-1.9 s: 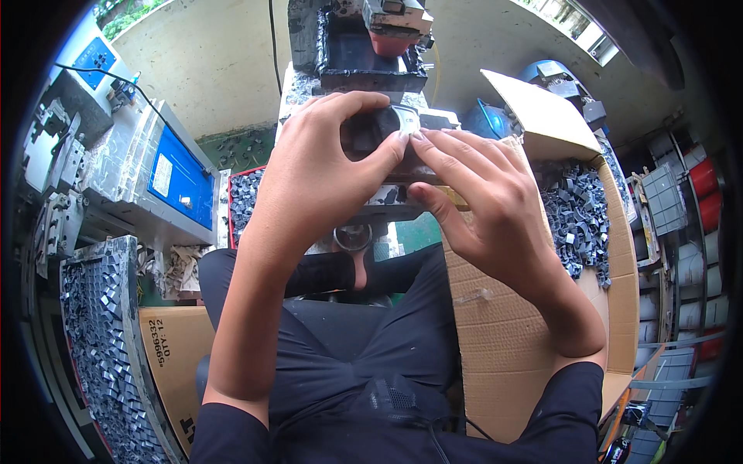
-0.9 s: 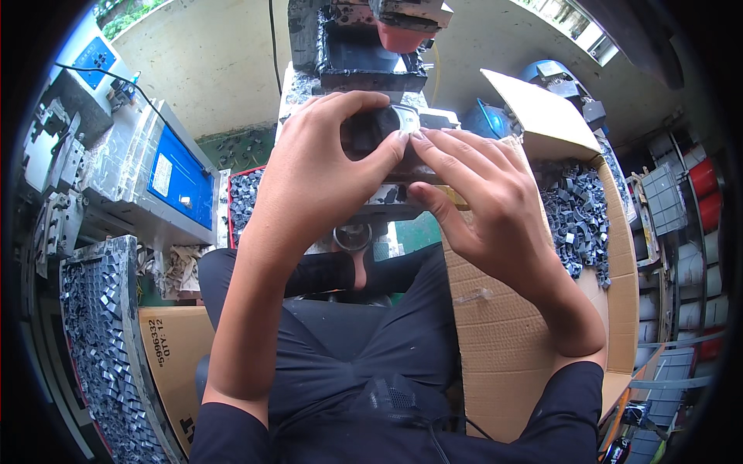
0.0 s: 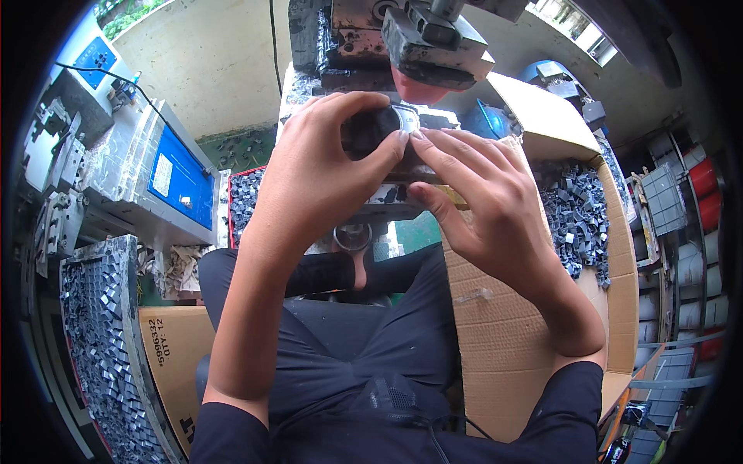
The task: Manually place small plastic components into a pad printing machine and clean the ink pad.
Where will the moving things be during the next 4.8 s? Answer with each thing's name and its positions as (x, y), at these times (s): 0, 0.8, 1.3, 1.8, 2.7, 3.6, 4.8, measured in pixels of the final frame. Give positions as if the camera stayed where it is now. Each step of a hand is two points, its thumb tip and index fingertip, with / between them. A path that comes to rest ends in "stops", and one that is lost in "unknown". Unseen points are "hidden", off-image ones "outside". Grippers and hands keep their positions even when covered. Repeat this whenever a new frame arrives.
small gray plastic button cap: (409, 119) (409, 121) (408, 120) (404, 118) (388, 301) (386, 310) (293, 333)
left hand: (393, 138)/(376, 106) (392, 137)/(373, 105) (392, 139)/(377, 104) (396, 143)/(384, 95) (364, 313)/(401, 267) (356, 316)/(403, 283) (292, 356)/(295, 315)

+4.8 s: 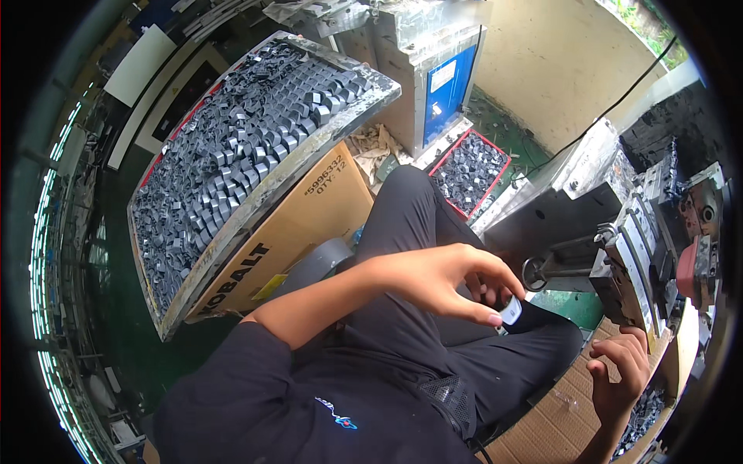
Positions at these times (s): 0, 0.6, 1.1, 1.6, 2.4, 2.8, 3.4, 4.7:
small gray plastic button cap: (511, 311) (425, 330) (439, 325) (405, 126) (314, 81) hidden hidden hidden
left hand: (494, 325)/(521, 300) (389, 349)/(459, 320) (402, 342)/(472, 315) (380, 132)/(405, 115) (321, 82)/(307, 78) (318, 74)/(311, 77) (523, 113)/(524, 105) (565, 370)/(610, 324)
right hand: (580, 364)/(600, 345) (579, 353)/(597, 334) (581, 354)/(599, 333) (585, 350)/(601, 331) (632, 384)/(636, 378) (646, 397)/(653, 389) (628, 389)/(630, 391) (594, 370)/(617, 355)

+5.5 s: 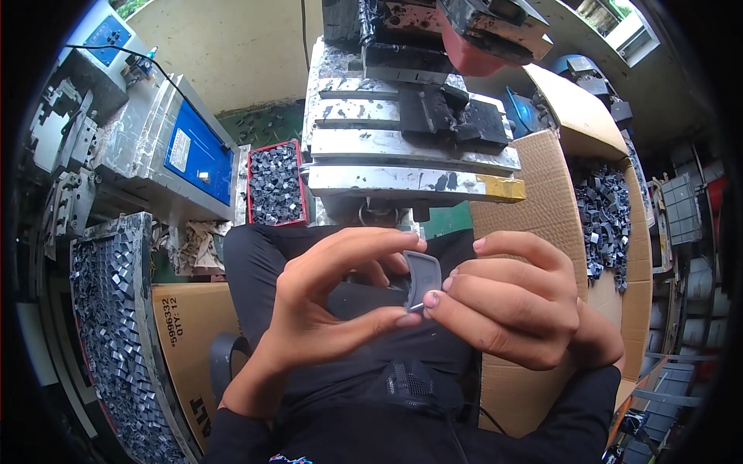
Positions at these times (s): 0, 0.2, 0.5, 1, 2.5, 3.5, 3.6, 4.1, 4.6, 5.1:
small gray plastic button cap: (423, 280) (461, 194) (470, 102) (458, 103) (455, 105) hidden hidden (457, 105) stops
left hand: (414, 327)/(410, 241) (432, 261)/(430, 146) (416, 91)/(418, 59) (437, 119)/(431, 80) (443, 123)/(425, 87) (444, 121)/(415, 77) (440, 121)/(414, 79) (444, 123)/(417, 81) (444, 124)/(422, 82) (443, 131)/(427, 81)
right hand: (450, 308)/(432, 308) (483, 231)/(476, 210) (492, 114)/(485, 107) (478, 117)/(473, 109) (470, 178)/(474, 128) (475, 171)/(473, 132) (477, 168)/(468, 125) (479, 170)/(471, 127) (475, 172)/(470, 126) (480, 168)/(474, 135)

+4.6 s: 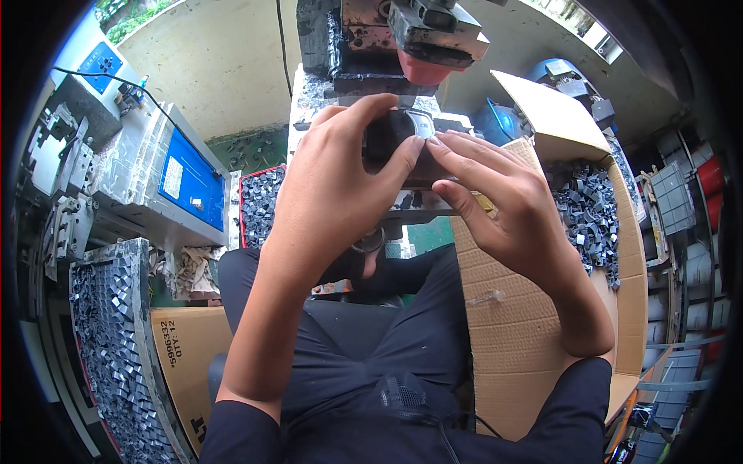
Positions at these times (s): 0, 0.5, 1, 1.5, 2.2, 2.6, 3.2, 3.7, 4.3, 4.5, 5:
small gray plastic button cap: (421, 125) (417, 125) (368, 106) hidden hidden hidden hidden hidden hidden hidden hidden
small gray plastic button cap: hidden hidden hidden hidden hidden (540, 162) (412, 293) (431, 231) (425, 118) (425, 115) (419, 121)
left hand: (411, 145)/(389, 106) (411, 152)/(393, 105) (373, 136)/(336, 89) (264, 244)/(252, 244) (272, 248)/(267, 249) (268, 240)/(265, 242) (401, 316)/(429, 280) (419, 272)/(416, 193) (429, 152)/(405, 107) (428, 147)/(401, 101) (417, 143)/(395, 104)
right hand: (444, 188)/(435, 145) (446, 184)/(439, 153) (494, 139)/(484, 122) (555, 139)/(557, 135) (532, 171)/(548, 161) (546, 178)/(555, 151) (434, 296)/(419, 266) (446, 263)/(452, 231) (450, 140)/(443, 125) (449, 135)/(444, 120) (447, 136)/(437, 120)

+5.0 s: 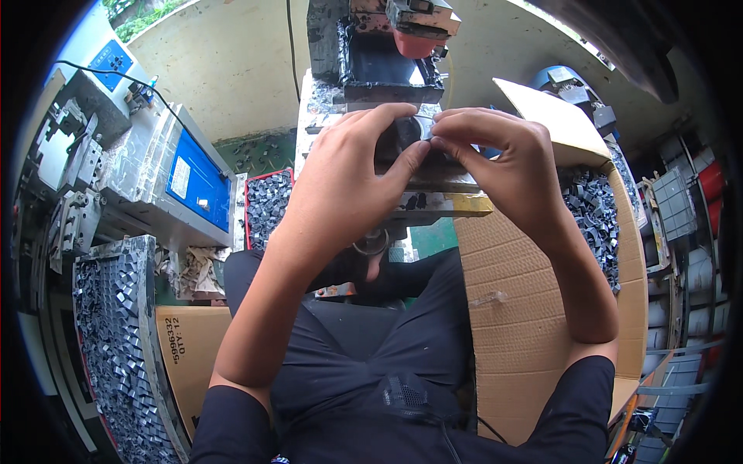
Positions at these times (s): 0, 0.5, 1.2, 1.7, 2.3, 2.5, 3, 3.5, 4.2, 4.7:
right hand: (451, 141)/(442, 125) (458, 166)/(438, 136) (455, 193)/(441, 147) (453, 190)/(440, 145) (452, 190)/(442, 147) (452, 193)/(443, 147) stops

